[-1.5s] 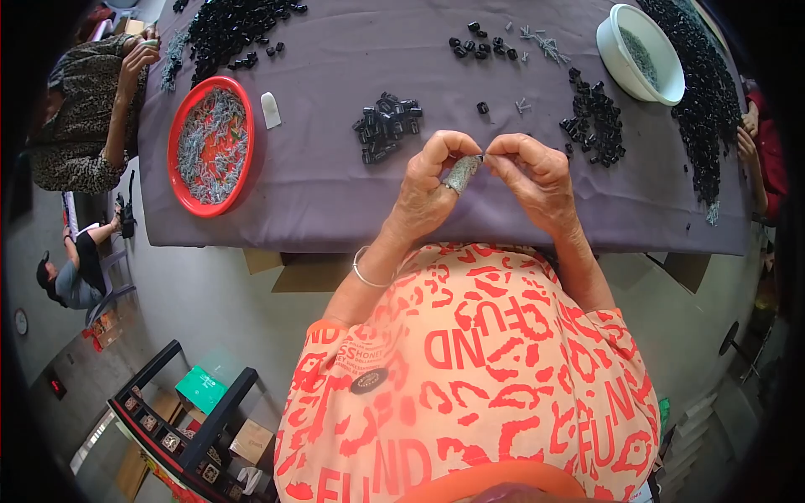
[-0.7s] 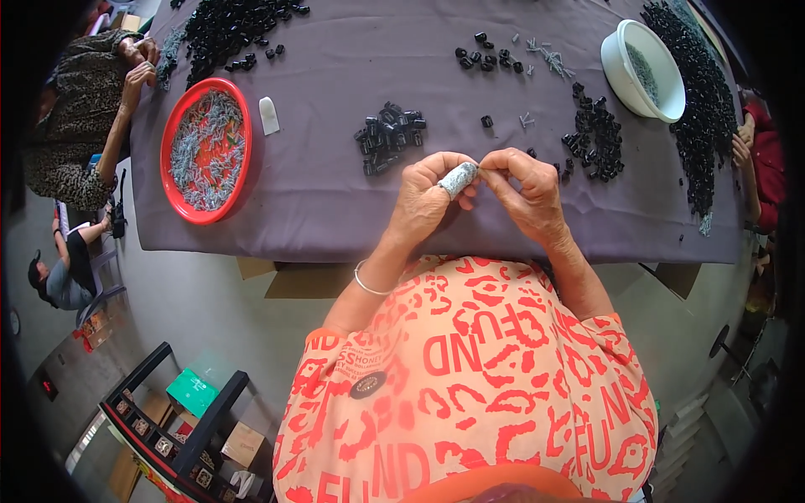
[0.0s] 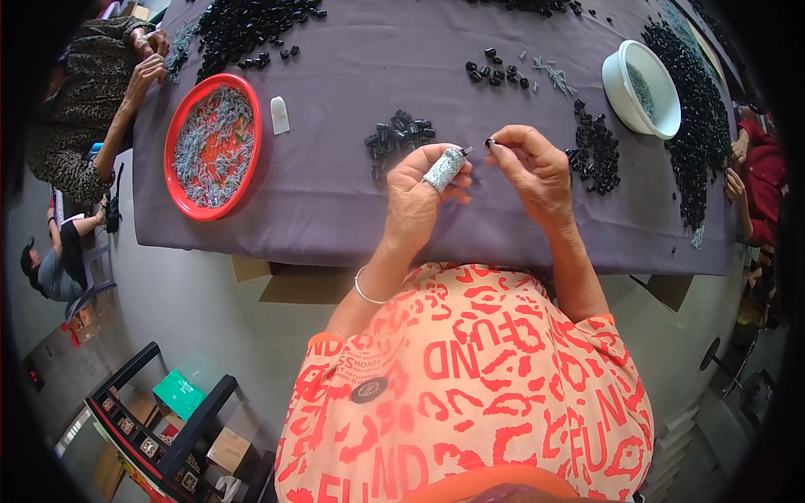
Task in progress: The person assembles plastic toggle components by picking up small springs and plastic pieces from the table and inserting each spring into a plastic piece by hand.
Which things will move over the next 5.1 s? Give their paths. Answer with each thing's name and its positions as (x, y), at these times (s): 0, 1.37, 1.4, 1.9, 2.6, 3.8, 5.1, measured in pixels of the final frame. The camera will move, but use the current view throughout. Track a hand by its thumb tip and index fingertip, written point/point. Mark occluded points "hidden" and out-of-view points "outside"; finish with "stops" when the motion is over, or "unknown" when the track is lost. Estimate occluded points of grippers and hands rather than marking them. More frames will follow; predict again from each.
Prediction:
black toggle housing: (489, 143) (501, 172) (502, 171) (516, 184) (506, 194) hidden hidden
black toggle plunger: (464, 152) (493, 171) (493, 170) (509, 187) hidden hidden hidden
left hand: (450, 157)/(458, 151) (481, 179)/(489, 171) (480, 180)/(489, 171) (484, 188)/(501, 183) (487, 192)/(501, 193) (472, 180)/(477, 197) (457, 184)/(461, 198)
right hand: (493, 151)/(493, 140) (506, 186)/(512, 167) (504, 188)/(511, 167) (513, 199)/(521, 173) (501, 208)/(509, 181) (481, 193)/(487, 181) (464, 199)/(474, 198)

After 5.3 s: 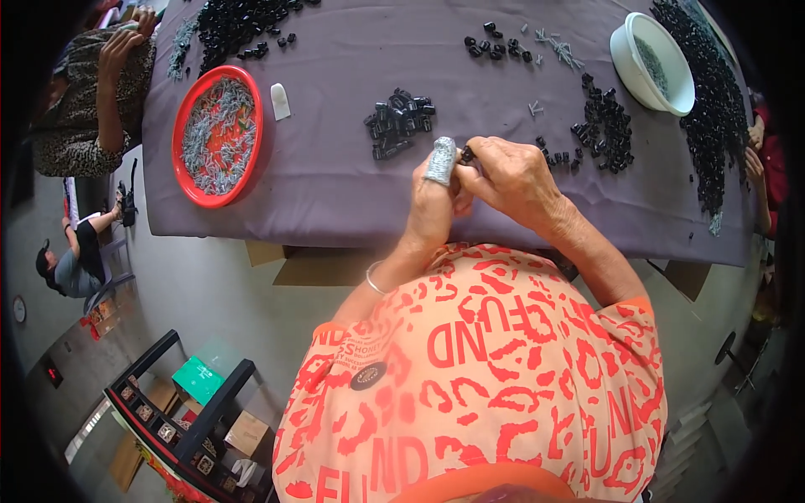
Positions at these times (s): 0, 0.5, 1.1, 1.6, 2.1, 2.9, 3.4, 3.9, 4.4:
black toggle housing: (467, 155) (475, 150) (486, 157) (480, 157) hidden hidden hidden hidden hidden
left hand: (445, 147)/(463, 168) (471, 161)/(477, 155) (476, 162)/(477, 149) (470, 166)/(472, 148) (473, 156)/(475, 153) (459, 161)/(455, 143) (481, 176)/(477, 163) (384, 118)/(380, 101) (523, 139)/(534, 125)
right hand: (463, 166)/(473, 152) (478, 171)/(470, 137) (493, 155)/(490, 146) (486, 161)/(486, 148) (488, 166)/(482, 151) (435, 175)/(421, 136) (489, 148)/(486, 127) (520, 104)/(524, 99) (571, 139)/(573, 133)

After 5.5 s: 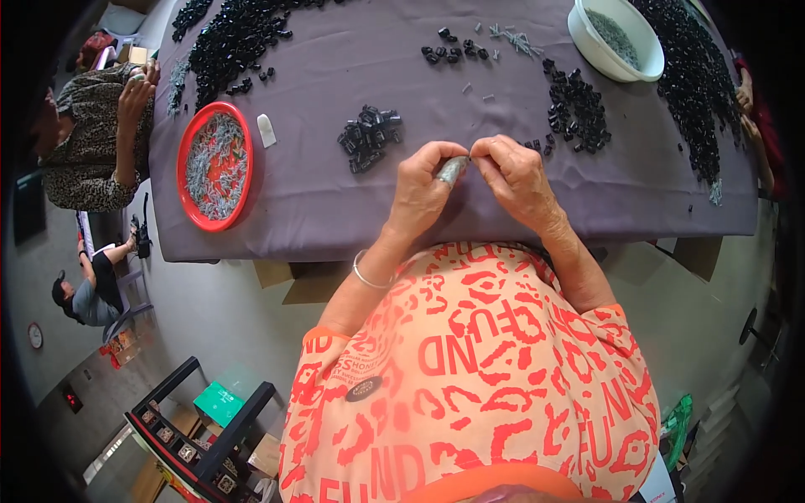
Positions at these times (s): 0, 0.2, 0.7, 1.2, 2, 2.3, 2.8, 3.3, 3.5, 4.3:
black toggle plunger: (468, 158) (463, 159) (454, 147) (458, 146) (472, 141) (477, 151) (475, 159) (470, 157) (467, 155) hidden
small metal spring: (478, 151) (467, 156) (459, 143) (462, 142) (479, 137) (482, 149) hidden hidden hidden hidden
black toggle housing: (483, 53) (483, 53) (483, 53) (463, 59) (496, 128) (494, 147) (483, 156) (476, 154) (468, 153) hidden
left hand: (460, 163)/(461, 152) (456, 164)/(461, 157) (444, 149)/(447, 143) (451, 152)/(454, 144) (459, 147)/(462, 136) (469, 162)/(469, 146) (463, 170)/(465, 157) (460, 170)/(462, 153) (459, 168)/(462, 151) (446, 152)/(444, 146)
right hand: (480, 158)/(479, 151) (475, 159)/(476, 152) (467, 122)/(465, 114) (465, 68)/(460, 56) (506, 138)/(498, 119) (505, 157)/(503, 138) (494, 165)/(492, 152) (486, 166)/(486, 152) (481, 162)/(477, 154) (469, 159)/(463, 139)

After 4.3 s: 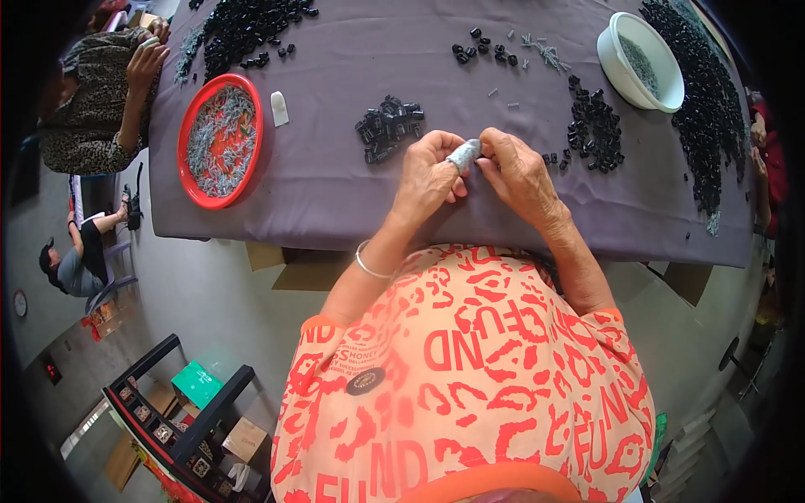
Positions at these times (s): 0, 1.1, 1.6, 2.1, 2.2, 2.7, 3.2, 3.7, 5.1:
black toggle plunger: hidden (521, 156) (521, 156) (521, 156) (521, 156) (521, 137) (493, 142) (481, 156) (477, 162)
small metal spring: (513, 106) (513, 106) (513, 106) (513, 106) (513, 106) (513, 106) (513, 106) (513, 106) (481, 163)
left hand: (464, 150)/(462, 144) (463, 159)/(459, 146) (415, 138)/(417, 130) (389, 124)/(384, 108) (407, 136)/(404, 123) (475, 164)/(477, 149) (474, 142)/(479, 138) (464, 162)/(473, 162) (463, 162)/(467, 153)
right hand: (485, 160)/(484, 140) (416, 167)/(411, 120) (561, 136)/(563, 128) (536, 122)/(536, 107) (544, 116)/(546, 103) (517, 145)/(520, 135) (496, 156)/(498, 145) (490, 169)/(488, 157) (491, 165)/(493, 157)

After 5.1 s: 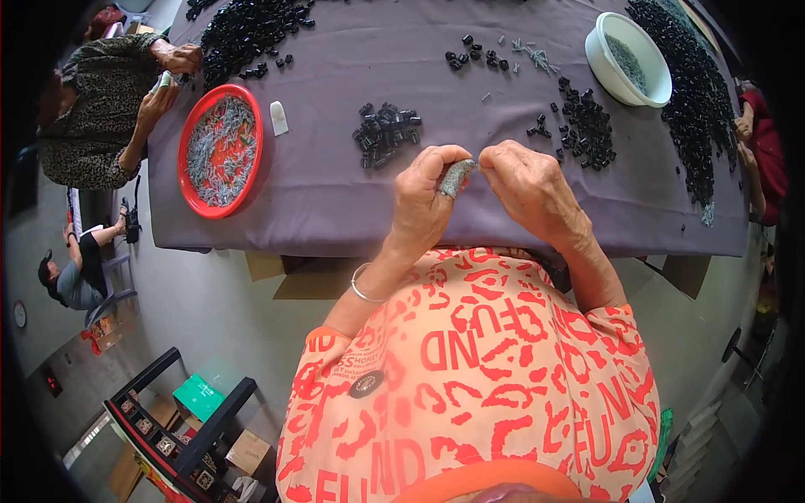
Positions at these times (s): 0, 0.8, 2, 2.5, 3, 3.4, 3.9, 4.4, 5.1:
black toggle plunger: (474, 165) (474, 158) (460, 155) (461, 153) (458, 159) (450, 144) (482, 169) (477, 172) (474, 168)
small metal spring: (478, 166) (479, 161) (466, 159) (470, 159) (464, 160) (457, 143) (489, 165) (485, 169) (481, 167)
black toggle housing: (455, 65) (455, 65) (455, 65) (455, 65) (447, 79) (497, 116) (514, 174) (500, 182) (514, 160)
left hand: (461, 166)/(465, 157) (464, 164)/(467, 156) (450, 159)/(458, 155) (448, 159)/(454, 156) (444, 163)/(451, 160) (435, 150)/(442, 142) (468, 171)/(470, 159) (466, 172)/(465, 163) (461, 169)/(462, 162)
right hand: (487, 168)/(489, 160) (492, 164)/(489, 157) (483, 118)/(479, 102) (484, 117)/(478, 99) (452, 95)/(454, 78) (500, 128)/(493, 111) (512, 172)/(513, 156) (506, 176)/(510, 165) (508, 172)/(506, 151)

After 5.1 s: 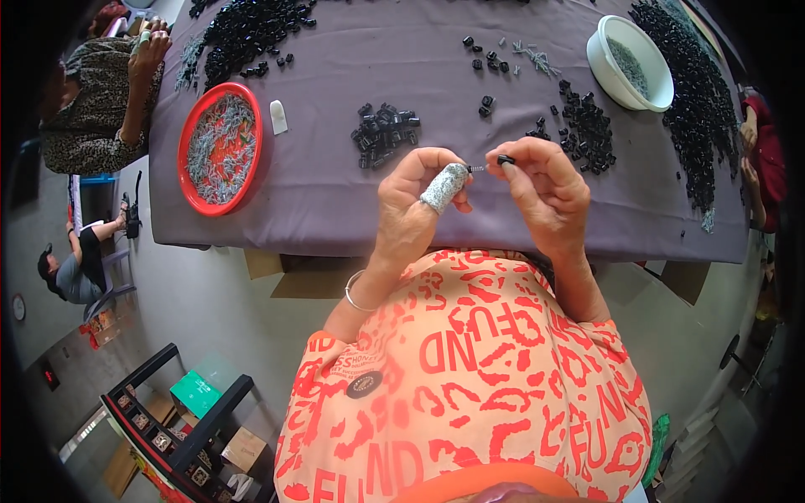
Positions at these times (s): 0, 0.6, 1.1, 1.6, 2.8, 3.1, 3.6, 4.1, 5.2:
black toggle housing: (506, 160) (492, 159) (492, 155) (461, 170) (449, 156) (457, 153) (450, 150) (455, 151) hidden
left hand: (457, 170)/(459, 163) (456, 170)/(458, 163) (460, 171)/(463, 162) (462, 177)/(464, 166) (465, 175)/(468, 165) (463, 171)/(466, 163) (464, 166)/(468, 160) (457, 167)/(461, 153) (464, 155)/(466, 160)
right hand: (505, 174)/(504, 152) (505, 177)/(507, 156) (509, 179)/(512, 160) (504, 178)/(502, 162) (488, 175)/(483, 163) (492, 174)/(486, 158) (485, 168)/(483, 159) (481, 162)/(480, 153) (479, 167)/(469, 144)

